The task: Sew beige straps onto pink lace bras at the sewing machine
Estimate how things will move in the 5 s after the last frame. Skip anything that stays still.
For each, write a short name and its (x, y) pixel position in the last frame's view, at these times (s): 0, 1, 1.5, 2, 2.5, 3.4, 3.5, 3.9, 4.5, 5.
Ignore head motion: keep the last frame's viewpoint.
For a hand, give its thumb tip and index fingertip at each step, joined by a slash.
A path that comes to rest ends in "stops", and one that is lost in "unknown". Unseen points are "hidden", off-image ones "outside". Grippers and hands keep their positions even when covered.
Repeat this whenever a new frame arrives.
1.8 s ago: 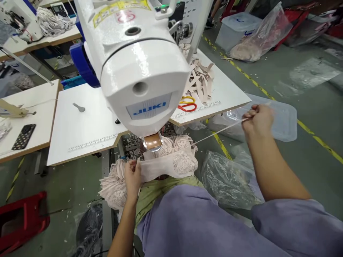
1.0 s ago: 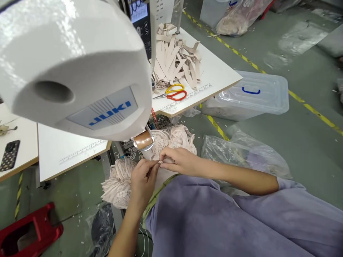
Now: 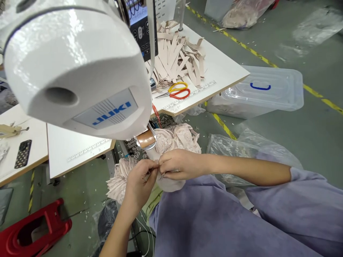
pink lace bra: (171, 178) (170, 173) (174, 167) (173, 167) (172, 161) (162, 154) (162, 155) (166, 147) (165, 143) (166, 143)
beige strap: (159, 168) (157, 162) (163, 154) (164, 155) (153, 145) (147, 140) (149, 136) hidden hidden hidden
left hand: (155, 169)/(159, 169) (153, 159)/(155, 161) (159, 162)/(160, 161) (159, 160)/(161, 158) (151, 152)/(152, 154) (135, 152)/(145, 142) (137, 150)/(144, 141) (143, 149)/(143, 137) (142, 147)/(144, 137) (141, 149)/(142, 139)
right hand: (165, 175)/(164, 177) (162, 164)/(159, 167) (164, 153)/(163, 157) (167, 159)/(165, 162) (157, 147)/(157, 150) (153, 139)/(146, 137) (154, 140)/(148, 131) (154, 130)/(143, 127) (151, 128)/(139, 125) (152, 127)/(140, 124)

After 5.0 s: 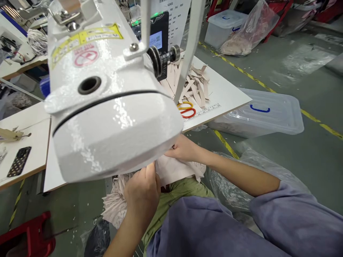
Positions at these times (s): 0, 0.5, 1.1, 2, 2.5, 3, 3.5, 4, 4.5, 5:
pink lace bra: (176, 168) (171, 173) (142, 232) (161, 194) (168, 191) (180, 179) (183, 184) (171, 190) (168, 189) (167, 190)
beige strap: hidden hidden (129, 188) (150, 189) (152, 186) (154, 189) (157, 192) (160, 195) (152, 196) (148, 192)
red and yellow scissors: (185, 110) (185, 110) (185, 110) (185, 110) (185, 110) (185, 110) (195, 130) (175, 187) (177, 191) (176, 184)
left hand: (148, 172)/(150, 161) (147, 174)/(145, 172) (110, 217)/(117, 212) (141, 186)/(145, 190) (145, 184)/(149, 188) (152, 180)/(152, 189) (151, 183)/(153, 182) (153, 185)/(157, 186) (149, 182)/(152, 190) (146, 180)/(149, 187)
right hand: (161, 150)/(149, 145) (165, 157)/(162, 153) (127, 224)/(121, 207) (156, 193)/(153, 188) (153, 183)/(152, 182) (172, 147)/(165, 146) (199, 132)/(195, 129) (179, 193)/(171, 180) (182, 199)/(172, 184) (179, 189)/(171, 179)

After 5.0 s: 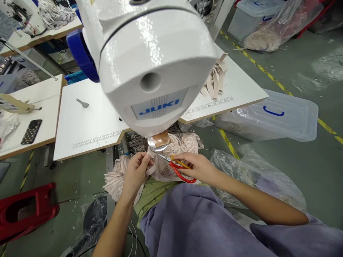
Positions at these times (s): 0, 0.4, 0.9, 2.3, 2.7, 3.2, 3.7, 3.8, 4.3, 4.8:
pink lace bra: (169, 166) (178, 162) (191, 162) (181, 144) (181, 143) (185, 144) (190, 142) (191, 143) (185, 155) (182, 158)
beige strap: (151, 166) (152, 160) (176, 150) hidden hidden hidden hidden hidden hidden hidden
red and yellow scissors: (176, 166) (191, 113) (193, 95) stops
left hand: (150, 154)/(152, 162) (148, 156)/(150, 153) unknown
right hand: (179, 168)/(173, 160) (193, 117)/(192, 112) (181, 176)/(173, 160) (162, 119)/(160, 119) (162, 119)/(163, 119) (167, 119)/(167, 119) (177, 118)/(175, 118) (177, 118)/(176, 120) (193, 136)/(190, 135) (214, 160)/(223, 162)

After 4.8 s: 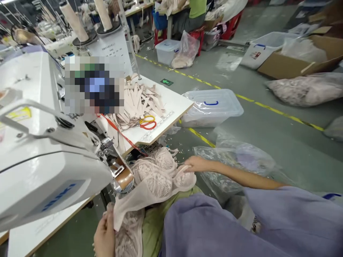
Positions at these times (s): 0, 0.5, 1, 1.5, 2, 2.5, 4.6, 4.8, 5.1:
pink lace bra: (156, 186) (179, 214) (157, 216) (154, 240) (153, 226) (153, 211) (139, 200) (140, 198) (141, 189)
beige strap: hidden (159, 104) (156, 134) (142, 195) (149, 179) (136, 187) hidden hidden hidden
left hand: (114, 210)/(114, 209) (171, 198)/(172, 205) (137, 195)/(144, 197) (139, 205)/(144, 217) (134, 203)/(138, 215) (140, 205)/(140, 195) (123, 187)/(125, 177) (122, 187)/(125, 179) (117, 195)/(120, 188)
right hand: (182, 173)/(190, 171) (157, 113)/(156, 114) (150, 145)/(151, 144) (149, 191)/(145, 191) (145, 181)/(142, 180) (132, 196)/(131, 198) unknown

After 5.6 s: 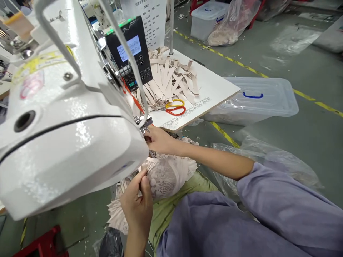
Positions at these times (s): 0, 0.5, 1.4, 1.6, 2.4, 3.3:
pink lace bra: (166, 177) (169, 172) (172, 170) (172, 169) (167, 175) (178, 202)
left hand: (144, 178)/(145, 170) (152, 178)/(141, 169) (161, 172)/(151, 157) (159, 174)/(150, 159) (154, 169)/(132, 161) (159, 185)/(162, 186)
right hand: (141, 145)/(140, 143) (143, 144)/(143, 144) (144, 141)/(143, 140) (144, 141)/(143, 141) (160, 168)/(159, 154) (187, 205)/(188, 205)

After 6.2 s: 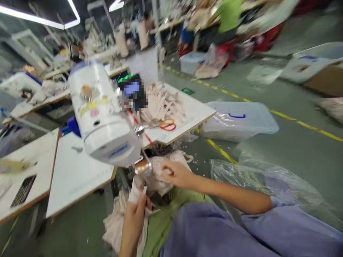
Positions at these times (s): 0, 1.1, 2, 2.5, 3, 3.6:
pink lace bra: (153, 184) (151, 188) (153, 184) (154, 183) (151, 182) (146, 177)
beige strap: (145, 188) (156, 190) (158, 185) (162, 179) (159, 177) (146, 166)
left hand: (146, 188)/(149, 197) (154, 191)/(155, 186) (156, 186)/(157, 182) (159, 184)/(160, 184) (153, 181)/(154, 182) (151, 196)/(142, 175)
right hand: (164, 178)/(161, 176) (158, 192)/(157, 194) (163, 183)/(160, 182) (161, 184)/(161, 185) (159, 180)/(158, 182) (148, 166)/(153, 167)

